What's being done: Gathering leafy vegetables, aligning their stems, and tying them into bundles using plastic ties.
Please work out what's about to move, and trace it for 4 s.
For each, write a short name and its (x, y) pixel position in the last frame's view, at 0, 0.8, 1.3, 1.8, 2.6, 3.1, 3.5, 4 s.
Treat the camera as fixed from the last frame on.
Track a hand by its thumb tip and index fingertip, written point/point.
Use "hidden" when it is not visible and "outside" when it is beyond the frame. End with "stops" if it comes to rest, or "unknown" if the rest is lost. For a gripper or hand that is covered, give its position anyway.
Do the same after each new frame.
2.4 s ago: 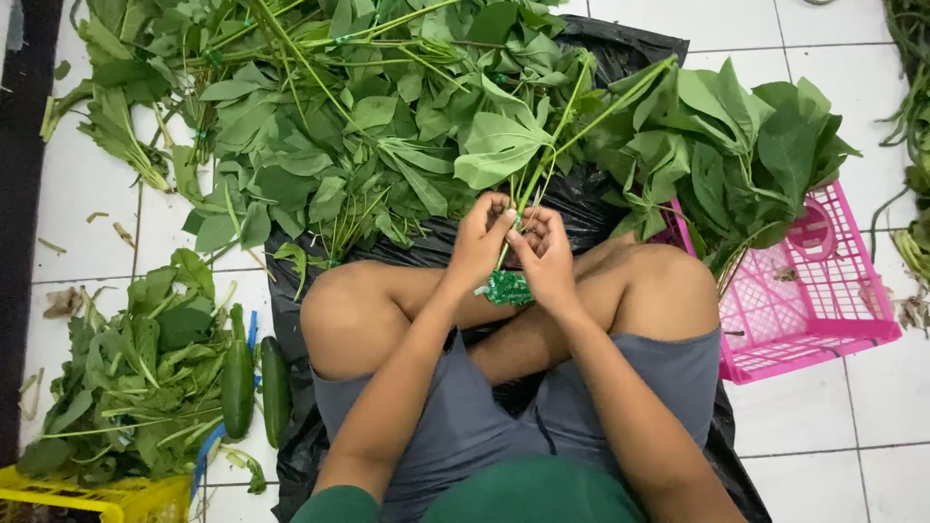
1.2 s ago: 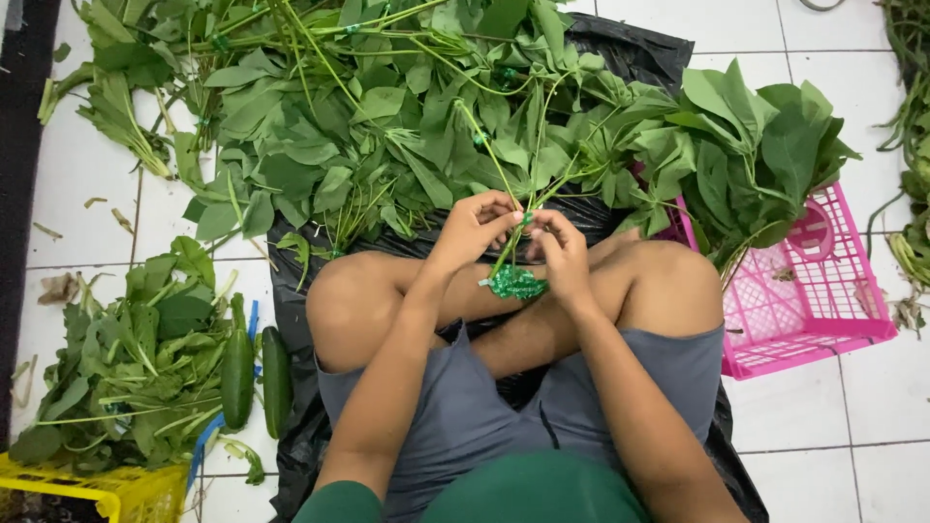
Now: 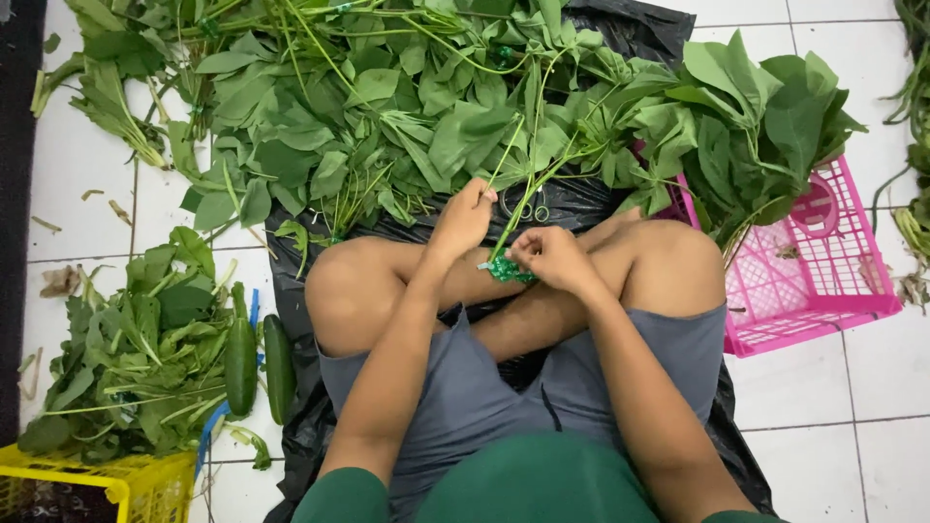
leafy bunch with green stems: (549, 157) (550, 148) (559, 120) (554, 73) (564, 48) (708, 92) (819, 130) (740, 144)
left hand: (486, 192)/(494, 203) (497, 199)/(505, 208) (490, 168)/(503, 163) (497, 177)/(504, 173) (551, 193)/(557, 191) (674, 243)/(693, 220) (747, 205)/(805, 214) (761, 211)/(730, 209)
right hand: (514, 257)/(515, 259) (518, 239)/(530, 235) (510, 212)/(513, 217) (510, 221)/(499, 212) (549, 214)/(542, 209) (681, 244)/(656, 245) (769, 257)/(771, 263) (694, 283)/(705, 268)

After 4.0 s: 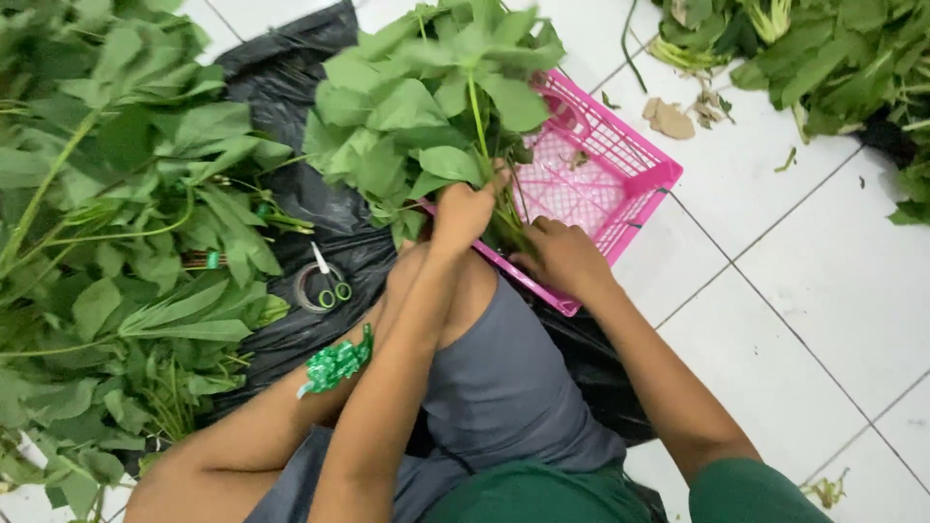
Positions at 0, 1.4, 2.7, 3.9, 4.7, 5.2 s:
leafy bunch with green stems: (465, 113) (400, 122) stops
large leafy bunch with green and brown stems: (65, 349) (65, 349) (65, 349) (65, 349) (65, 349) outside
left hand: (512, 173)/(499, 177) (363, 334)/(358, 314) outside outside outside outside
right hand: (522, 259)/(526, 234) (481, 322)/(486, 325) outside (229, 322)/(234, 319) outside outside

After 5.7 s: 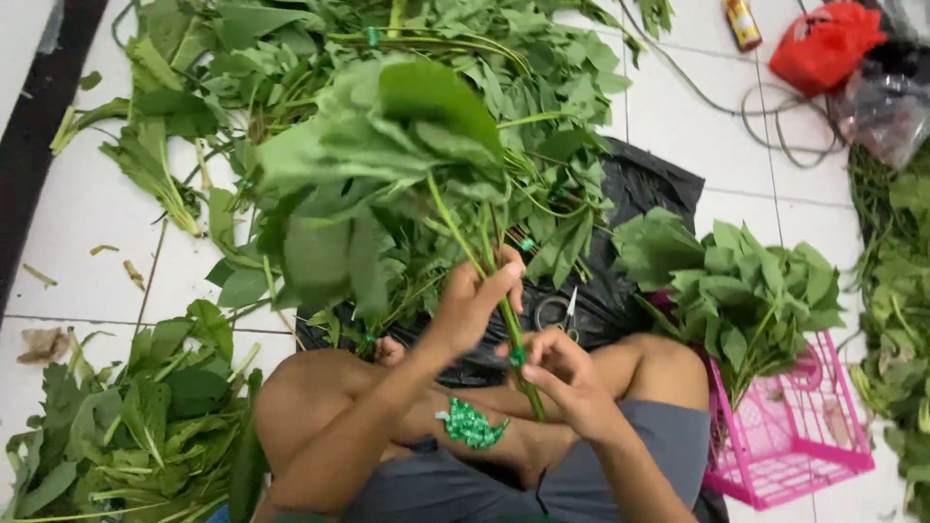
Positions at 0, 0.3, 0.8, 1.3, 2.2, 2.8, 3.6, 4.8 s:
large leafy bunch with green and brown stems: (429, 189) (501, 203) (480, 222) (500, 226) (507, 224) (504, 221) (500, 217) (513, 214)
small green-handled scissors: (570, 320) (570, 320) (575, 331) (583, 335) (558, 377) (542, 383) (547, 391) (577, 378)
green plastic tie: (517, 356) (526, 327) (524, 327) (524, 332) (519, 332) (514, 330) (514, 329) (549, 328)
left hand: (513, 273)/(521, 270) (534, 287)/(531, 303) (523, 307)/(509, 297) (519, 304)/(514, 302) (504, 291)/(519, 297) (496, 287)/(512, 294) (490, 286)/(513, 296) (538, 316)/(524, 297)
right hand: (525, 376)/(534, 364) (532, 327)/(530, 327) (565, 352)/(580, 341) (574, 354)/(591, 346) (566, 380)/(538, 392) (530, 386)/(531, 380) (529, 394)/(541, 388) (556, 360)/(562, 347)

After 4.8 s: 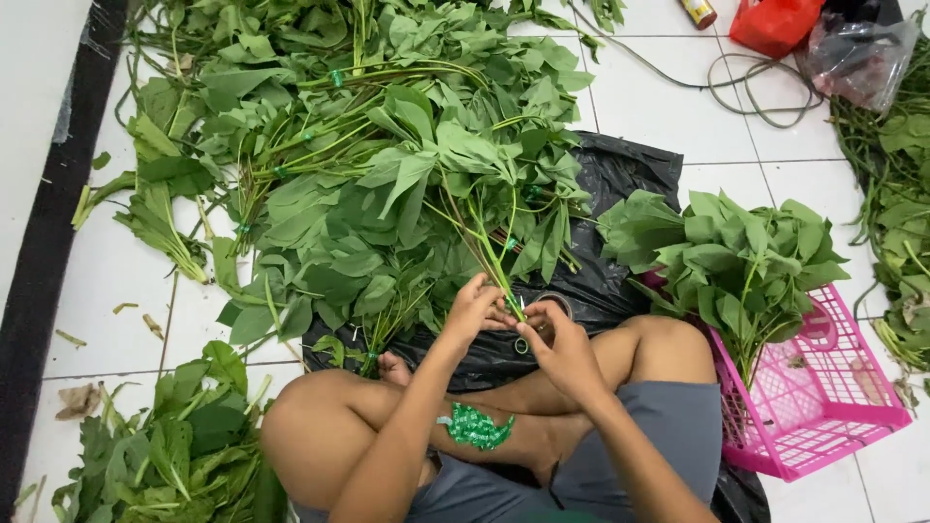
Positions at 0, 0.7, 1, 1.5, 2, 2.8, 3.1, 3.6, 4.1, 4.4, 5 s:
large leafy bunch with green and brown stems: (458, 196) (455, 188) (453, 184) (453, 190) (451, 196) (456, 216) (456, 216) (456, 216) (456, 216) (463, 194) (466, 205)
green plastic tie: (511, 301) (517, 297) (514, 302) (508, 300) (495, 285) (505, 311) (471, 366) (451, 395) hidden hidden hidden
left hand: (502, 291)/(491, 278) (509, 298)/(490, 274) (509, 299)/(499, 276) (503, 301)/(499, 287) (485, 289)/(485, 293) (494, 306)/(501, 314) (449, 346)/(449, 362) (440, 392)/(434, 400) (484, 308)/(464, 313) (501, 292)/(476, 296) (486, 260)/(478, 262)
right hand: (519, 329)/(524, 316) (531, 318)/(532, 307) (531, 316)/(532, 305) (534, 316)/(532, 306) (535, 315)/(540, 305) (516, 314)/(506, 301) (479, 364)/(474, 347) (463, 401)/(455, 390) (501, 326)/(506, 322) (483, 318)/(489, 301) (502, 319)/(507, 320)

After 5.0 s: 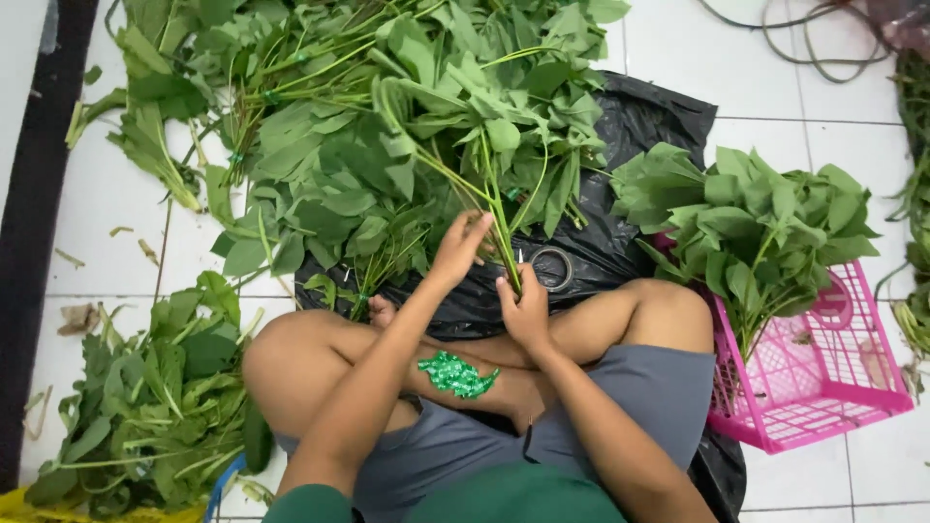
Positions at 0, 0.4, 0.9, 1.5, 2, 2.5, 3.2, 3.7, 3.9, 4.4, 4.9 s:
large leafy bunch with green and brown stems: (472, 153) (546, 163) (746, 248) (798, 254) (782, 255) (749, 245) stops
left hand: (490, 216)/(483, 217) (531, 235)/(540, 197) (851, 339)/(752, 311) (789, 346)/(755, 312) (813, 335)/(823, 322) (800, 340)/(791, 312) (558, 231)/(556, 229) (494, 218)/(491, 213) (493, 215)/(489, 211) (497, 204)/(493, 204) (505, 217)/(502, 209)
right hand: (501, 280)/(506, 282) (598, 314)/(589, 311) (768, 369)/(761, 347) (779, 371)/(769, 363) (789, 366)/(786, 358) (779, 366)/(778, 366) (722, 284)/(719, 289) (510, 205)/(507, 185) (513, 199)/(522, 180) (511, 198)/(520, 189) (528, 211)/(529, 192)

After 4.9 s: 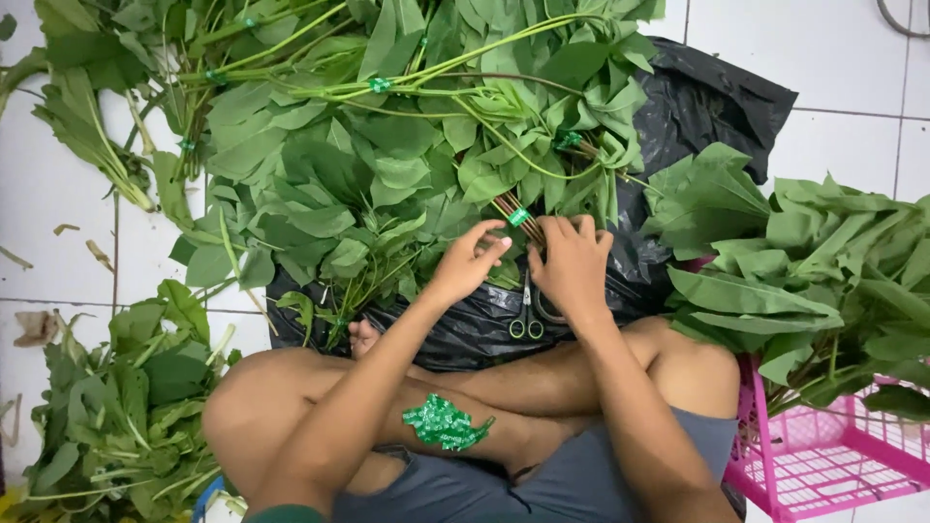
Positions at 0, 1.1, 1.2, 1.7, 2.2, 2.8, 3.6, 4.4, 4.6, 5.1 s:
leafy bunch with reddish stems: (487, 186) (483, 180) (484, 179) (479, 175) (483, 173) (460, 178) (432, 192) (603, 300) (631, 177) (380, 95)
left hand: (506, 244)/(504, 226) (522, 210)/(513, 209) (522, 210)/(511, 209) (519, 204)/(510, 205) (535, 204)/(529, 206) (477, 187)/(475, 192) (410, 152)/(396, 151) (335, 487)/(376, 472) (556, 505)/(594, 449) (549, 308)/(568, 300)
right hand: (536, 248)/(539, 222) (564, 230)/(566, 258) (571, 226)/(575, 251) (576, 220)/(579, 245) (558, 217)/(526, 228) (519, 210)/(514, 228) (534, 307)/(522, 316) outside/(659, 501) (642, 498)/(659, 438) (567, 360)/(550, 339)

